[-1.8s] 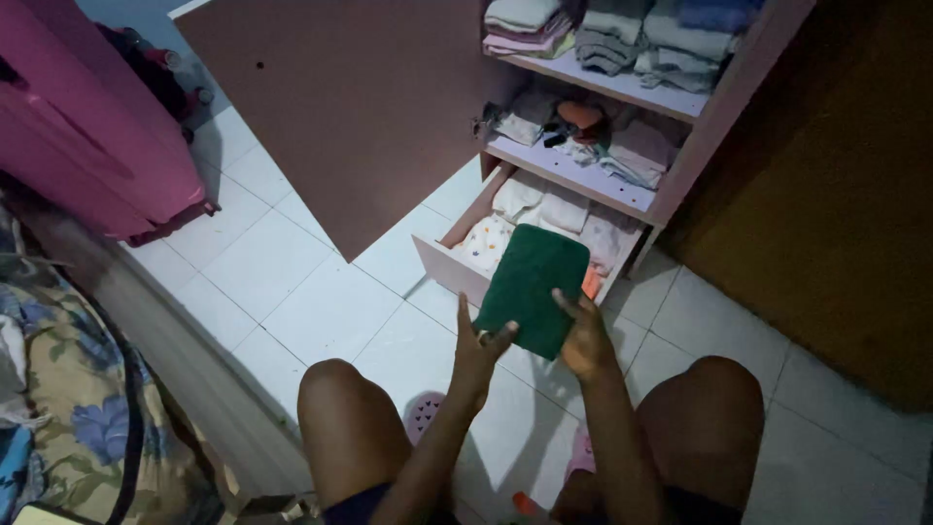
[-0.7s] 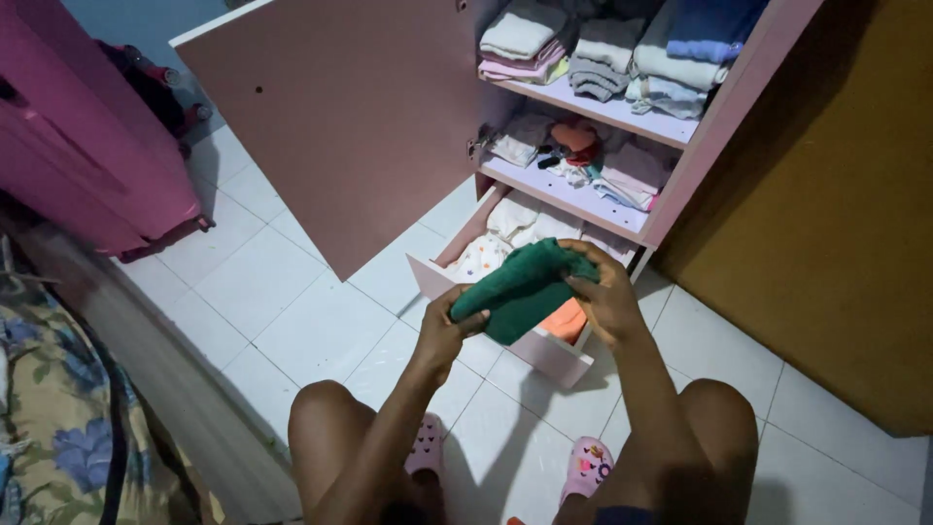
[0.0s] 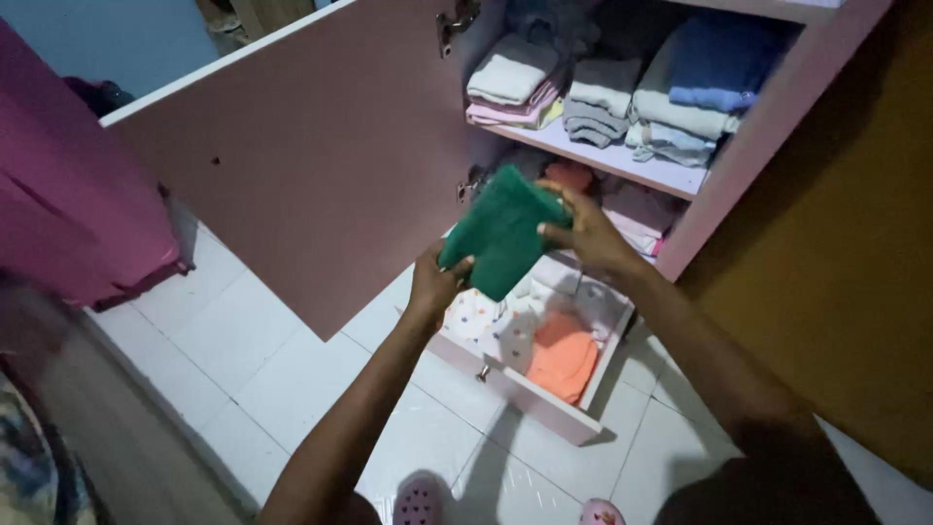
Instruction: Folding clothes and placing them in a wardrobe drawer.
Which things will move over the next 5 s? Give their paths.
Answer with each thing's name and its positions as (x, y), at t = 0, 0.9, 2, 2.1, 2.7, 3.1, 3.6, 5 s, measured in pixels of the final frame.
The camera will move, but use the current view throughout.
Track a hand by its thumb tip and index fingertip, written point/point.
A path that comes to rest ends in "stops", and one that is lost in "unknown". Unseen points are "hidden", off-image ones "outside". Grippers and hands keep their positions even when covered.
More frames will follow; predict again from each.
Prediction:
folded dark green cloth: (504, 230) (523, 75) (515, 86) (515, 84) (510, 84) (517, 84) (519, 67) (519, 67)
left hand: (471, 258)/(467, 244) (494, 88)/(493, 54) (517, 114)/(517, 74) (514, 112)/(516, 73) (511, 117)/(514, 77) (514, 117)/(514, 72) (498, 172)/(514, 138) (503, 200)/(505, 145)
right hand: (536, 230)/(534, 186) (553, 63)/(562, 60) (516, 64)/(528, 87) (512, 57)/(520, 73) (511, 61)/(525, 82) (547, 84)/(542, 62) (543, 163)/(541, 134) (543, 182)/(533, 141)

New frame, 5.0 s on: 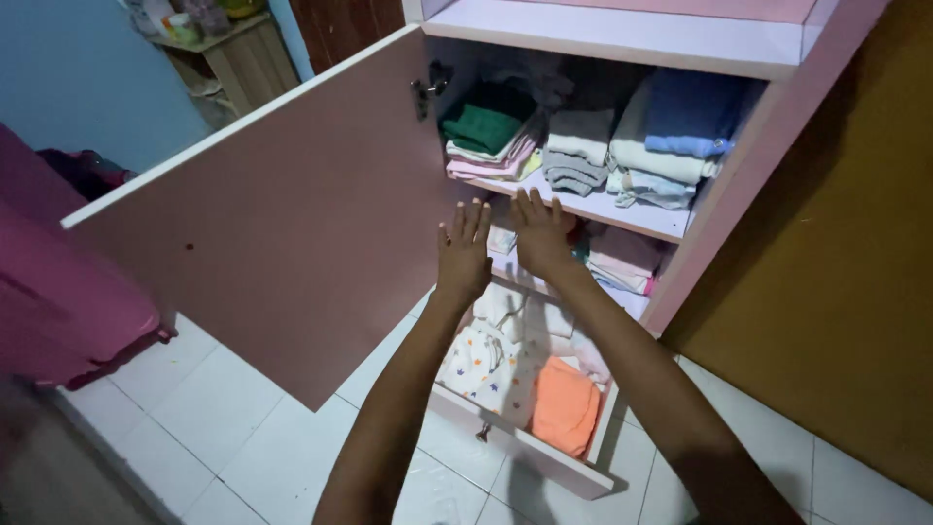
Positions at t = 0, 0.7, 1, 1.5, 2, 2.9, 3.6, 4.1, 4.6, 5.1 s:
left hand: (486, 261)/(485, 206) (535, 423)/(534, 354) (538, 456)/(540, 386) (542, 475)/(549, 402) (554, 487)/(556, 412) (559, 490)/(562, 417) (548, 489)/(546, 412) (588, 508)/(576, 447) (580, 501)/(583, 422) (576, 490)/(582, 420)
right hand: (526, 238)/(514, 198) (543, 457)/(551, 390) (551, 482)/(559, 410) (552, 497)/(561, 417) (566, 508)/(575, 427) (591, 505)/(600, 426) (588, 505)/(593, 428) (628, 513)/(636, 437) (646, 516)/(655, 439) (637, 502)/(644, 429)

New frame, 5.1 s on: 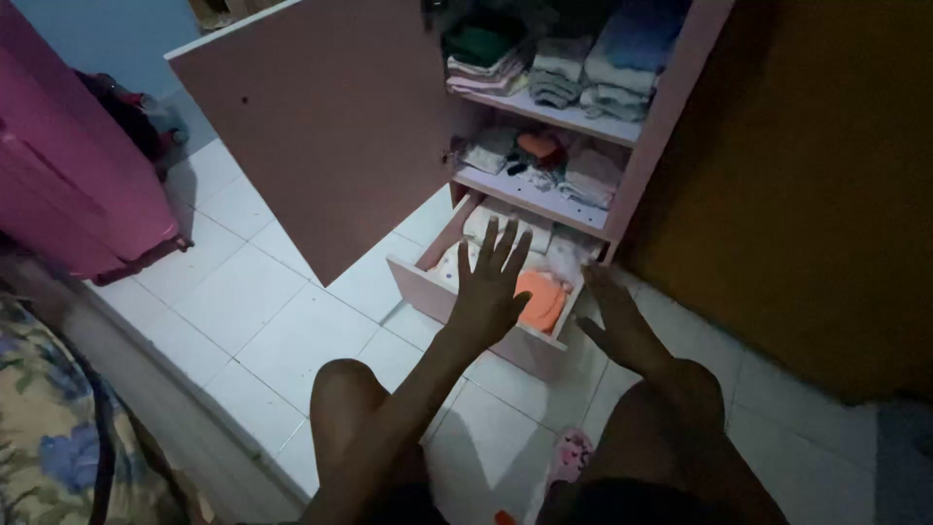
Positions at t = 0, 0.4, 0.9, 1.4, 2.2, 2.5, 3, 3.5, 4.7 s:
left hand: (524, 299)/(528, 235) (502, 297)/(496, 233) (451, 298)/(438, 238) (377, 311)/(348, 251) (265, 368)/(206, 320) (228, 397)/(154, 355) (140, 467)/(38, 443) outside outside
right hand: (574, 320)/(583, 268) (551, 318)/(558, 264) (525, 313)/(529, 261) (451, 300)/(447, 244) (299, 343)/(259, 288) (248, 375)/(198, 324) (136, 446)/(43, 417) (59, 499)/outside outside

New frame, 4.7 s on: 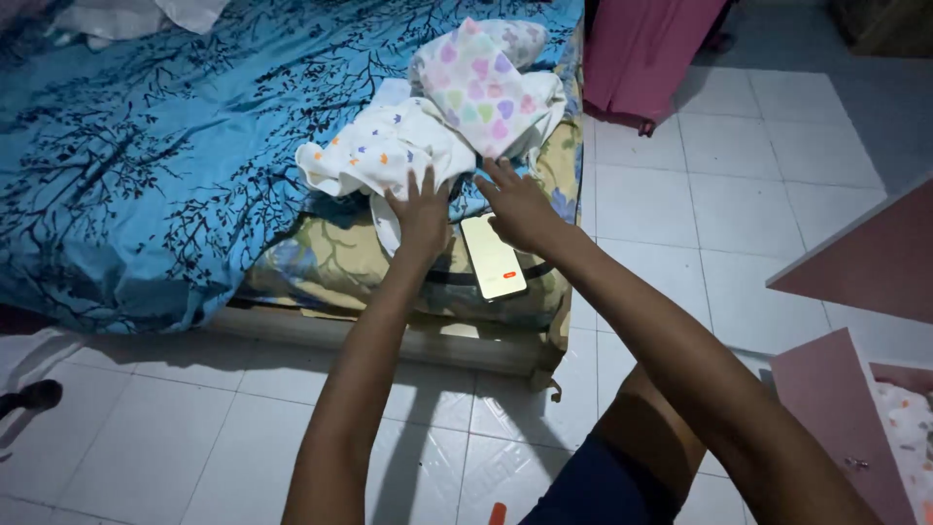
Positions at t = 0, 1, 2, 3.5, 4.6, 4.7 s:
white cloth with small colorful crown prints: (385, 155) (343, 127) (849, 87) outside outside outside
left hand: (440, 212)/(445, 185) (270, 64)/outside outside outside outside outside
right hand: (495, 221)/(477, 177) (493, 217)/(487, 151) (762, 145)/outside outside outside outside

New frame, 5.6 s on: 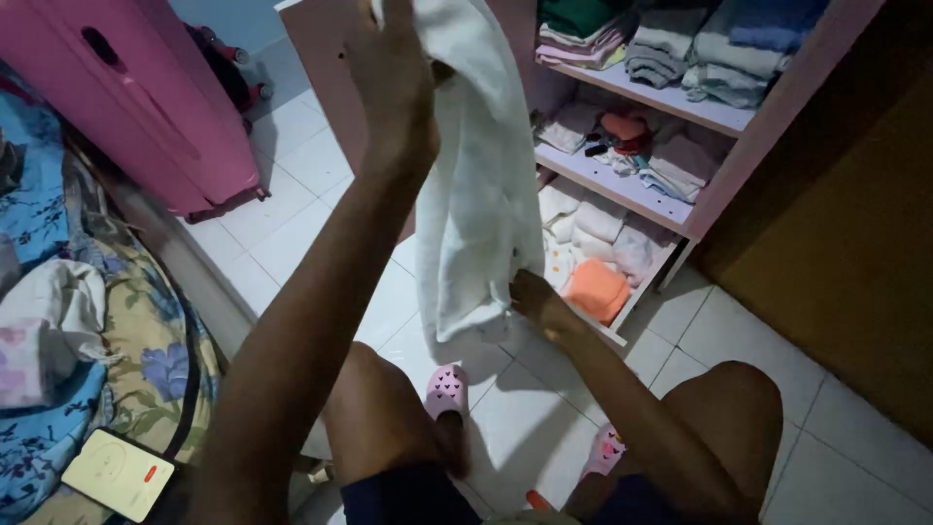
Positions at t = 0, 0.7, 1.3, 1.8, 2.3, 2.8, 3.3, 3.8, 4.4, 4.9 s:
white cloth with small colorful crown prints: (478, 182) (456, 232) (488, 226) (496, 241) (507, 233) (509, 233) (527, 241) (520, 252) (517, 249) (501, 255)
left hand: outside (252, 77)/(261, 79) (218, 148)/(229, 162) (323, 143)/(267, 111) (307, 119)/(321, 140) (360, 88)/(373, 106) (415, 80)/(438, 98) (461, 77)/(498, 83) (522, 211)/(517, 205) (508, 200)/(506, 185)
right hand: (518, 283)/(513, 280) (611, 208)/(616, 192) (671, 57)/(699, 47) (696, 51)/(724, 31) (714, 61)/(737, 37) (705, 90)/(689, 53) (607, 104)/(620, 81) (527, 210)/(523, 162) (523, 189)/(546, 128) (521, 180)/(522, 146)

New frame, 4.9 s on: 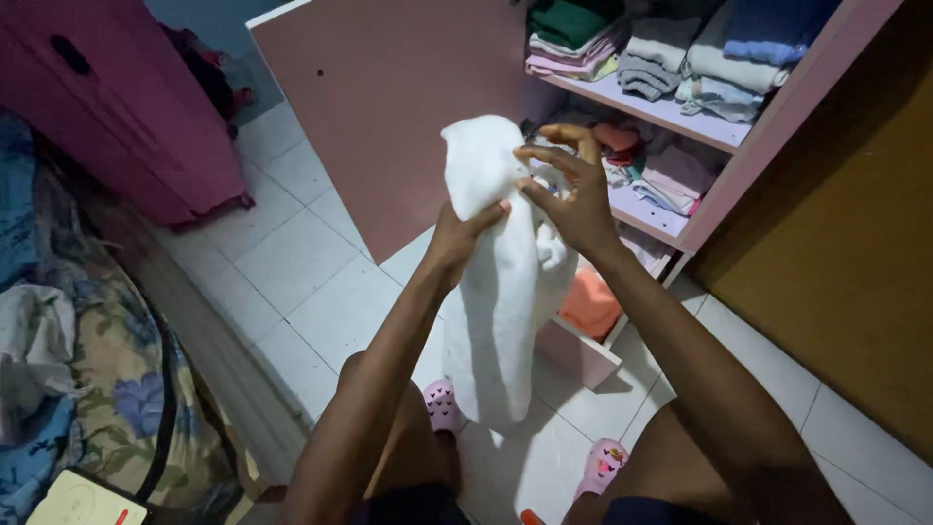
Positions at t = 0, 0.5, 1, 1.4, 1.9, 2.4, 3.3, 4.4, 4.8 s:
white cloth with small colorful crown prints: (499, 262) (495, 254) (453, 210) (451, 202) (469, 229) (493, 228) (521, 219) (505, 198) (478, 221)
left hand: (505, 207)/(503, 190) (496, 198)/(496, 180) (440, 131)/(424, 123) (448, 135)/(443, 124) (416, 156)/(454, 125) (376, 173)/(405, 150) (349, 142)/(312, 133) (401, 137)/(410, 126) (430, 139)/(445, 129)
right hand: (518, 187)/(520, 152) (541, 162)/(540, 156) (563, 310)/(566, 312) (554, 320)/(537, 297) (528, 248)/(548, 214) (642, 144)/(624, 131) (761, 53)/(753, 19) (668, 98)/(690, 56) (578, 181)/(589, 109)

